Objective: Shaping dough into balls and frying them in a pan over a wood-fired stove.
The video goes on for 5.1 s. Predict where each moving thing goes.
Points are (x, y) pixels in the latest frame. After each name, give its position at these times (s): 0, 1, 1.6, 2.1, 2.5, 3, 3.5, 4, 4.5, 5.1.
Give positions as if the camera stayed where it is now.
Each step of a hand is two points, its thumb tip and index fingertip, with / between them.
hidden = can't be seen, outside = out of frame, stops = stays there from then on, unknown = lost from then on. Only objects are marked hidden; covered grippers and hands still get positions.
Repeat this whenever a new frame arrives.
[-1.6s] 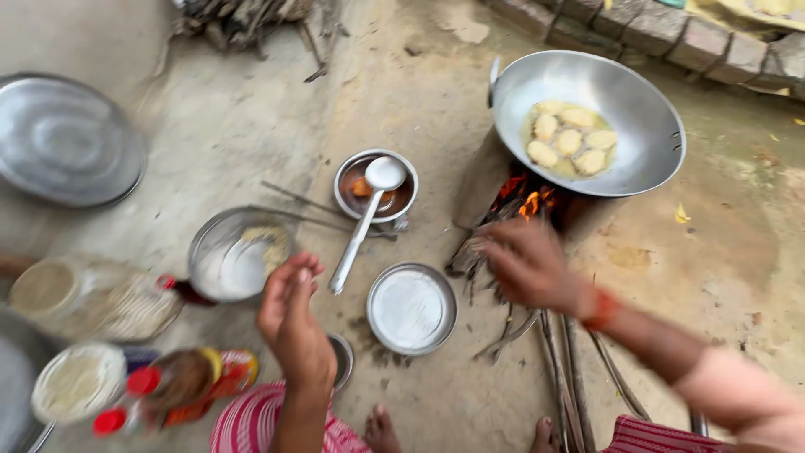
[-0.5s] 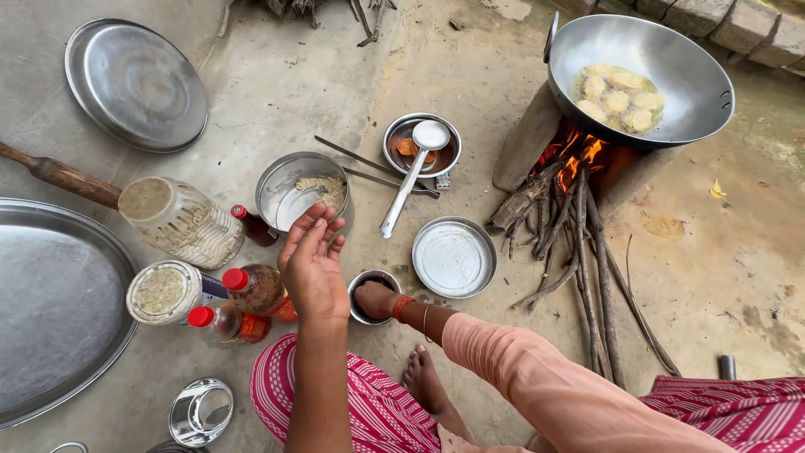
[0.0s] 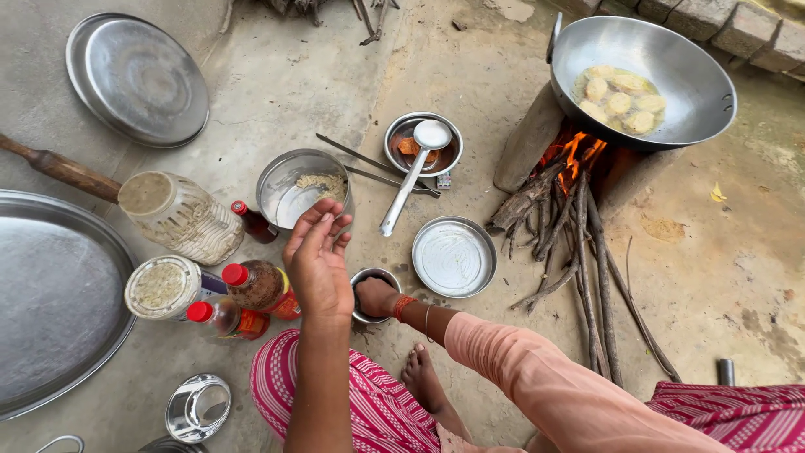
steel ladle: (414, 172) (414, 172) (414, 172) (415, 170) (577, 180) (700, 116) (650, 100) (640, 104) (617, 108) (617, 104)
oval dough fritter: (596, 89) (596, 89) (596, 89) (596, 89) (596, 89) (596, 89) (596, 89) (591, 75) (568, 73) (572, 70)
left hand: (325, 218)/(327, 203) (328, 218)/(332, 203) (332, 215)/(336, 201) (332, 214)/(334, 201) (350, 212)/(353, 199) (395, 196)/(398, 186) (402, 185)/(406, 175) stops
right hand: (362, 302)/(367, 304) (375, 308)/(376, 309) (388, 267)/(380, 261) (415, 201)/(409, 210) (602, 293)/(595, 293) (723, 210)/(702, 221) (658, 147)/(660, 155) (648, 151)/(644, 152) (634, 147)/(625, 150) (634, 141)/(623, 144)

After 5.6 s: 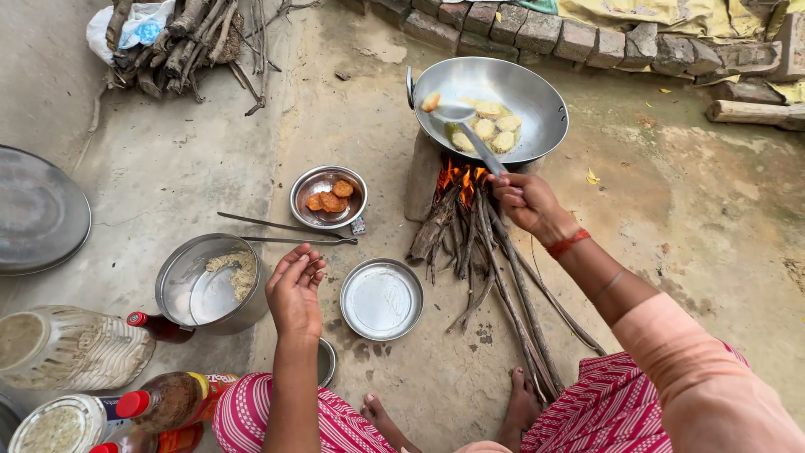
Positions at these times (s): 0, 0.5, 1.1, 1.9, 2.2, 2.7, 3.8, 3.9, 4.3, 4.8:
steel ladle: (477, 142) (511, 127) (528, 136) (518, 158) (534, 142) (510, 138) (532, 139) (556, 129) (568, 136) (546, 117)
oval dough fritter: (431, 102) (458, 122) stops
right hand: (504, 175)/(495, 176) (536, 173)/(539, 177) (549, 172)/(553, 182) (548, 186)/(537, 188) (551, 186)/(553, 192) (537, 184)/(545, 188) (562, 180)/(565, 183) (586, 173)/(587, 173) (599, 168)/(599, 165) (574, 140)/(573, 139)

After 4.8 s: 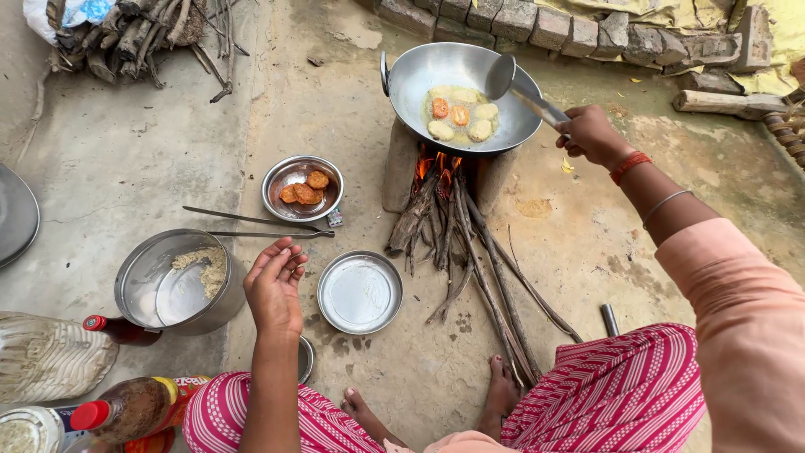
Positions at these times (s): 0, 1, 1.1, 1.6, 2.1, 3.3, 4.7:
steel ladle: (531, 101) (509, 115) (512, 117) (520, 106) (527, 106) (502, 123) (552, 135)
oval dough fritter: (464, 96) (464, 92) (466, 92) (482, 90) (470, 99) stops
right hand: (558, 124)/(556, 123) (542, 137)/(542, 138) (545, 140)/(546, 141) (542, 144)/(542, 139) (556, 145)/(556, 139) (554, 156)/(544, 153) (601, 137)/(592, 143)

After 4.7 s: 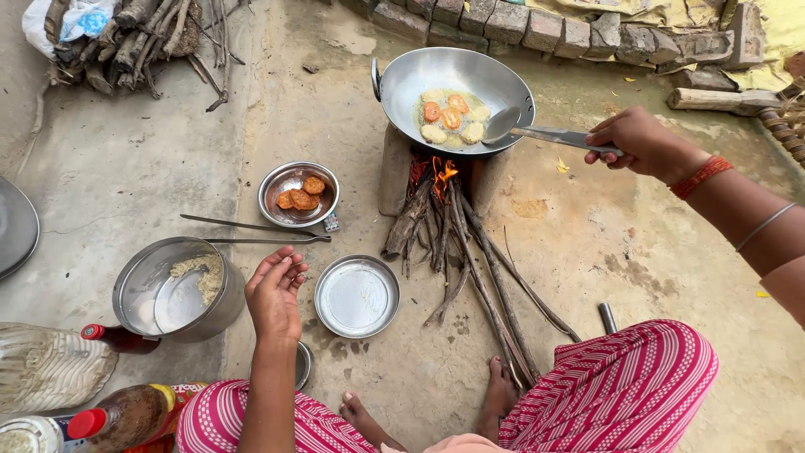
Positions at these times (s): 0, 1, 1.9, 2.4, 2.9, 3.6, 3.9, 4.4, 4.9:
steel ladle: (543, 133) (554, 118) (540, 135) (561, 125) stops
left hand: (286, 261)/(289, 250) (288, 261)/(291, 249) (345, 247)/(352, 244) (271, 335)/(269, 333) (276, 361)/(273, 355) (274, 346)/(273, 347) (277, 350)/(276, 349) (264, 347)/(267, 346) (274, 350)/(270, 350)
right hand: (591, 135)/(583, 141) (590, 154)/(589, 153) (578, 175)/(569, 180) (596, 170)/(588, 172) (593, 170)/(584, 172) (596, 173)/(590, 178) stops

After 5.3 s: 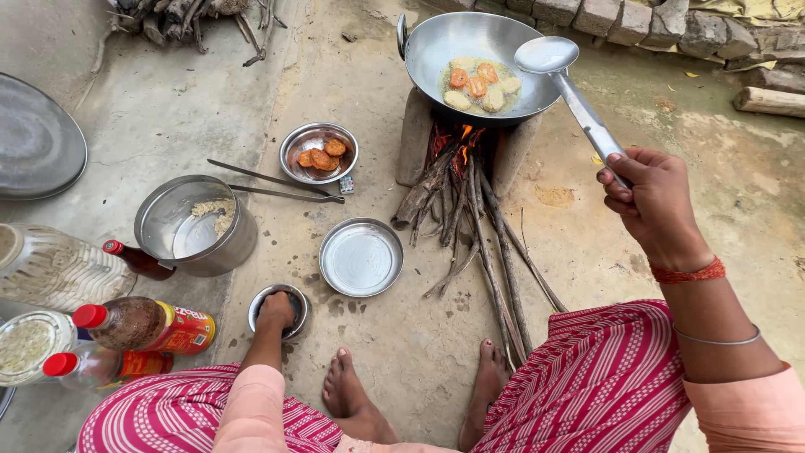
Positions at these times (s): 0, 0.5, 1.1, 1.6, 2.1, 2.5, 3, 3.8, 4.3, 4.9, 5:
steel ladle: (575, 102) (575, 101) (525, 105) (362, 180) (326, 189) (322, 189) (315, 184) stops
short thick firewood log: (421, 190) (421, 190) (421, 190) (421, 190) (421, 190) (421, 190) (421, 190) (427, 172) stops
bunch of thin firewood sticks: (489, 249) (489, 249) (489, 249) (489, 249) (489, 249) (489, 249) (489, 249) (477, 219) (478, 215) (469, 222) (471, 221)
left hand: (285, 309)/(284, 301) (280, 295)/(281, 296) (267, 277)/(272, 277) (255, 282)/(237, 280) (265, 275)/(252, 279) (275, 272)/(261, 278) (359, 270)/(351, 271) (428, 215)/(405, 185) stops
right hand: (615, 156)/(609, 162) (614, 155)/(604, 157) (583, 173)/(574, 183) (394, 223)/(392, 235) (338, 223)/(333, 228) (341, 234)/(338, 240) (414, 242)/(404, 237) (469, 218)/(486, 213) (472, 219)/(483, 211) (470, 215)/(478, 204) (466, 214)/(479, 201)

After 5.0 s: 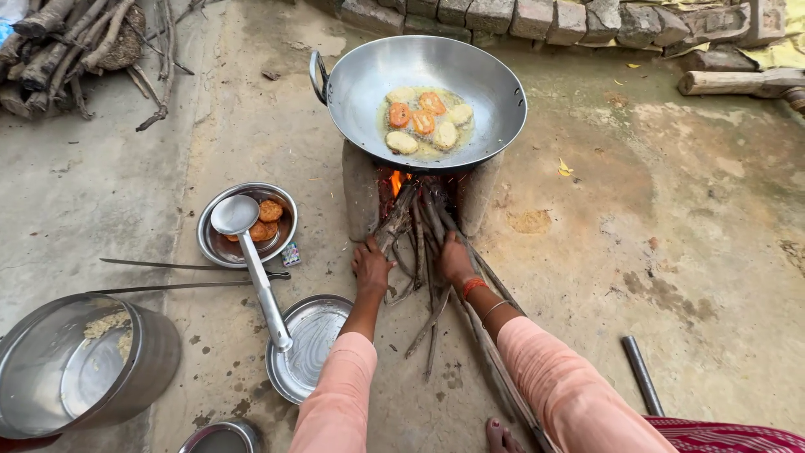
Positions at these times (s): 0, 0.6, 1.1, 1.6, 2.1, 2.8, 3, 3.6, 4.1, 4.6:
left hand: (395, 261)/(368, 234) (388, 263)/(361, 244) (379, 265)/(364, 243) stops
right hand: (441, 253)/(453, 236) (480, 289)/(491, 272) (477, 285)/(487, 275) (490, 278)/(493, 263) (488, 274)/(494, 255) (487, 286)/(500, 269) (493, 278)/(499, 269) (442, 293)/(451, 287) (446, 282)/(450, 272) (491, 287)/(498, 265)

